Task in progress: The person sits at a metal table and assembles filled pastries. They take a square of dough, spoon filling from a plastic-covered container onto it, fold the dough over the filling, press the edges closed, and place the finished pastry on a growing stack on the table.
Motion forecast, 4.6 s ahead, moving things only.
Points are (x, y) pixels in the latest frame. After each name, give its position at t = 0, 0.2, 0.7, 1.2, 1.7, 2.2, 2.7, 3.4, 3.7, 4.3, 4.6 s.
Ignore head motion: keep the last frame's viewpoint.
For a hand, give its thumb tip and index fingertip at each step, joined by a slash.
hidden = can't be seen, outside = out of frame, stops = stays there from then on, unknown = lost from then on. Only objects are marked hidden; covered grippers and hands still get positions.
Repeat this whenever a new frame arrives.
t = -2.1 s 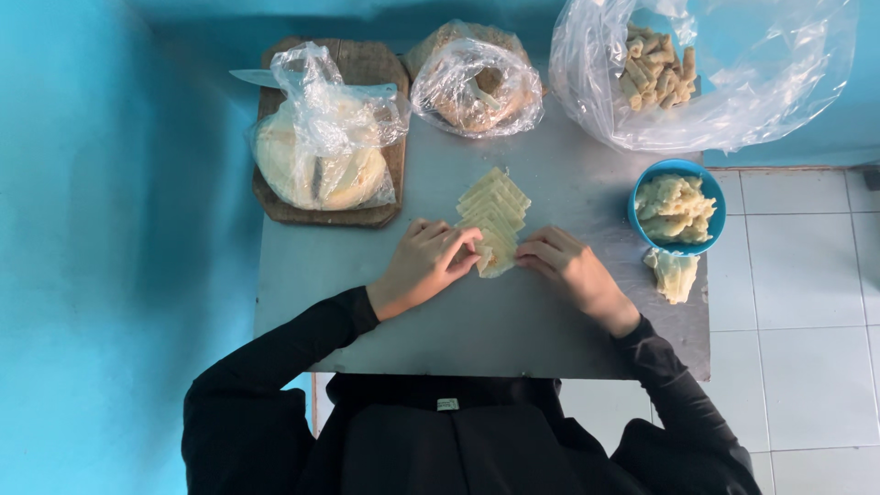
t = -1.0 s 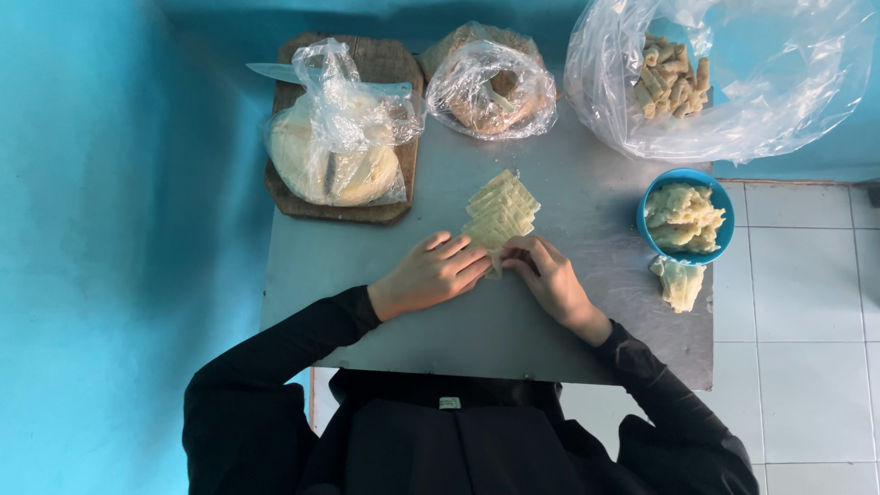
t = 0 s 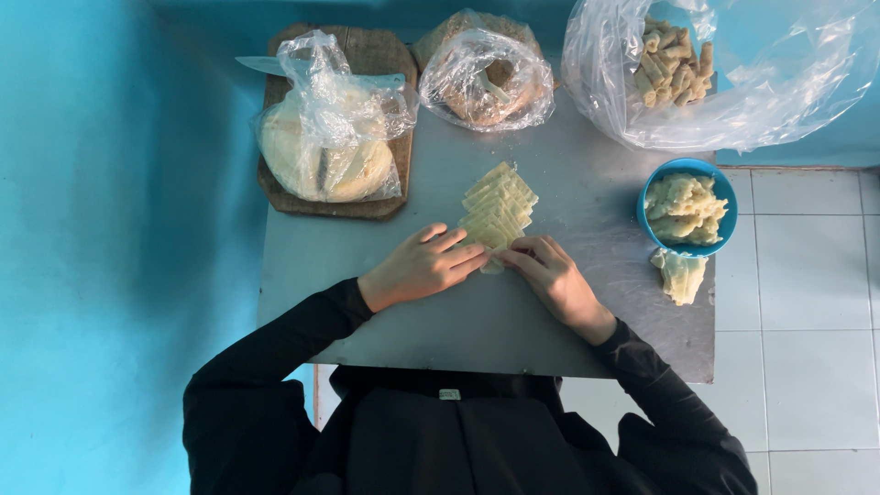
left hand: (465, 267)/(484, 254) (463, 269)/(482, 256) (480, 287)/(473, 262) (482, 256)/(485, 239) (481, 256)/(481, 242) (480, 265)/(476, 251) (481, 254)/(471, 245) (477, 251)/(468, 244) (479, 260)/(470, 248) (480, 250)/(465, 247) (479, 247)/(460, 243)
right hand: (514, 270)/(500, 253) (522, 280)/(494, 266) (510, 260)/(508, 249) (507, 256)/(510, 239) (508, 256)/(510, 246) (514, 269)/(503, 248) (504, 248)/(502, 237) (508, 250)/(503, 242) (513, 260)/(504, 245) (502, 245)/(512, 241) (505, 242)/(506, 230)

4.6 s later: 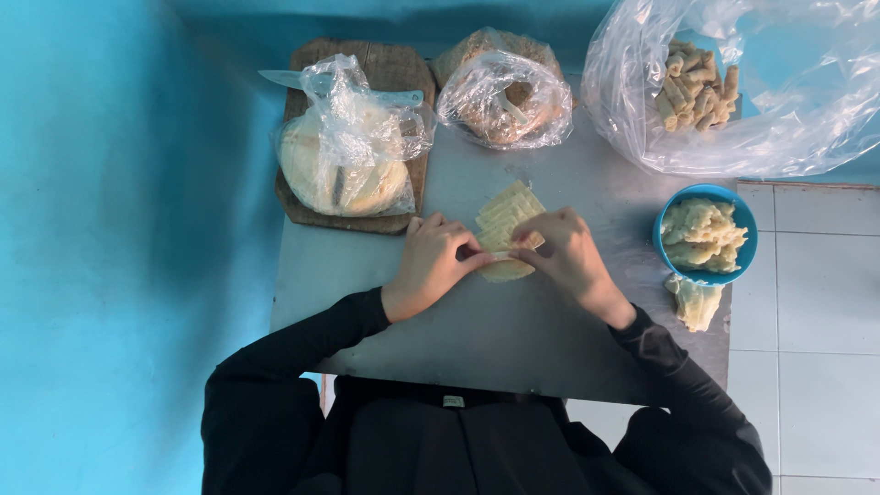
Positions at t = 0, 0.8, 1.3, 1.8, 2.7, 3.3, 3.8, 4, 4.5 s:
thin dough wrapper: (500, 254) (501, 246) (498, 242) (498, 234) (581, 190) (710, 74) hidden hidden hidden
left hand: (491, 260)/(472, 255) (494, 257)/(490, 244) (487, 248)/(491, 236) (477, 271)/(464, 251) (471, 280)/(480, 244) (458, 286)/(474, 271) (480, 269)/(486, 260) (485, 266)/(490, 256) (483, 269)/(494, 259)
right hand: (518, 256)/(519, 244) (515, 256)/(509, 239) (520, 259)/(505, 238) (522, 250)/(503, 226) (600, 196)/(603, 180) (721, 71)/(720, 60) (528, 148)/(530, 105) (521, 112)/(521, 92) (547, 119)/(525, 95)

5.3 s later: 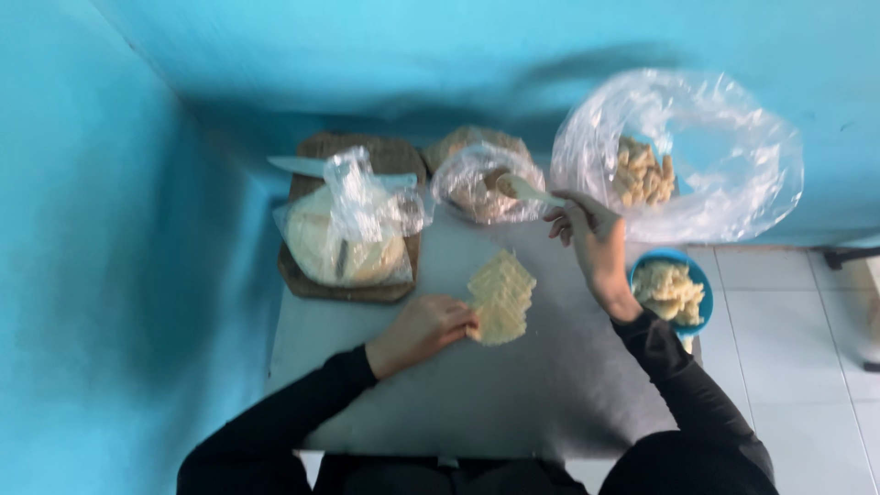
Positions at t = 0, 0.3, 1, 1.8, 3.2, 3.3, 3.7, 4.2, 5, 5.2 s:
pale plastic spoon: (525, 191) (520, 291) (502, 320) (523, 325) (491, 194) stops
right hand: (572, 203)/(554, 192) (567, 293)/(549, 285) (550, 338)/(537, 322) (566, 333)/(551, 321) (512, 217)/(524, 190) (515, 256)/(521, 239) (525, 344)/(521, 330) (517, 339)/(502, 320) (508, 344)/(495, 327) (507, 344)/(494, 327)

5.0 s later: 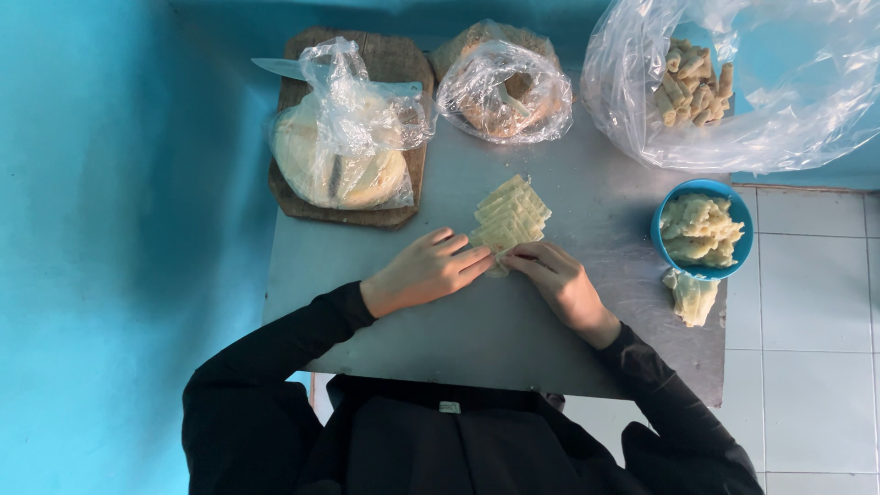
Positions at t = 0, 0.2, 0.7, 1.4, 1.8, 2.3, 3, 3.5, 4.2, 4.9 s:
left hand: (468, 270)/(489, 255) (468, 270)/(490, 255) (468, 271)/(485, 261) (488, 264)/(483, 259) (485, 257)/(481, 234) (487, 259)/(483, 251) (484, 261)/(482, 248) (487, 250)/(474, 243) (484, 258)/(477, 244) (488, 245)/(474, 238)
right hand: (521, 277)/(509, 258) (520, 277)/(507, 258) (528, 285)/(505, 269) (516, 265)/(519, 252) (513, 263)/(521, 248) (517, 265)/(514, 252) (510, 268)/(510, 254) (510, 254)/(521, 247) (513, 265)/(517, 249) (516, 246)/(519, 229)

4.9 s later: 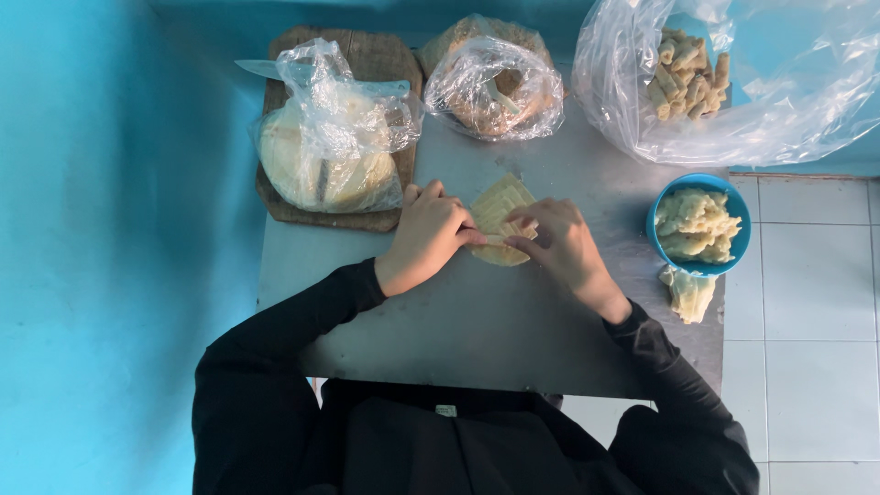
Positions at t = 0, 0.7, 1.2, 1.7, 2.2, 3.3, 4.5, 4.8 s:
thin dough wrapper: (494, 239) (495, 238) (494, 236) (493, 225) (496, 209) (659, 119) hidden hidden
pale plastic spoon: (502, 100) (502, 100) (502, 100) (502, 100) (502, 100) (502, 100) (508, 92) (526, 93)
left hand: (484, 243)/(469, 236) (479, 246)/(486, 230) (472, 243)/(483, 231) (480, 233)/(486, 218) (466, 263)/(459, 235) (467, 272)/(476, 258) (466, 259)/(484, 245) (471, 255)/(481, 245)
right hand: (511, 243)/(514, 226) (504, 252)/(502, 235) (506, 243)/(505, 229) (510, 242)/(499, 223) (504, 220)/(507, 202) (646, 128)/(653, 109) (528, 100)/(511, 92) (564, 102)/(546, 94)

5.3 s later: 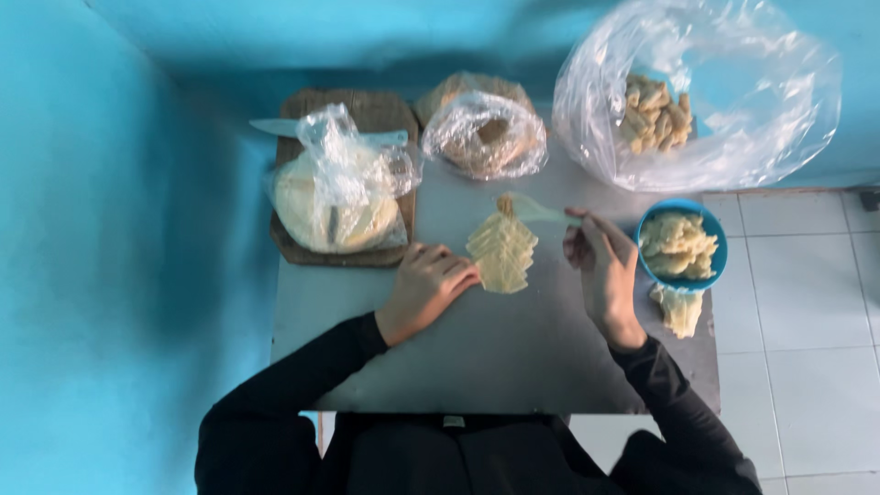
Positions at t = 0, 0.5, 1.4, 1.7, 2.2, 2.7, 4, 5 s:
pale plastic spoon: (531, 210) (523, 267) (522, 268) (525, 272) (546, 217) (502, 143) (526, 252) (512, 264)
right hand: (590, 223)/(571, 214) (570, 278)/(555, 269) (568, 289)/(554, 277) (578, 281)/(558, 270) (603, 233)/(584, 221) (519, 150)/(508, 138) (576, 262)/(560, 254) (560, 283)/(547, 276)

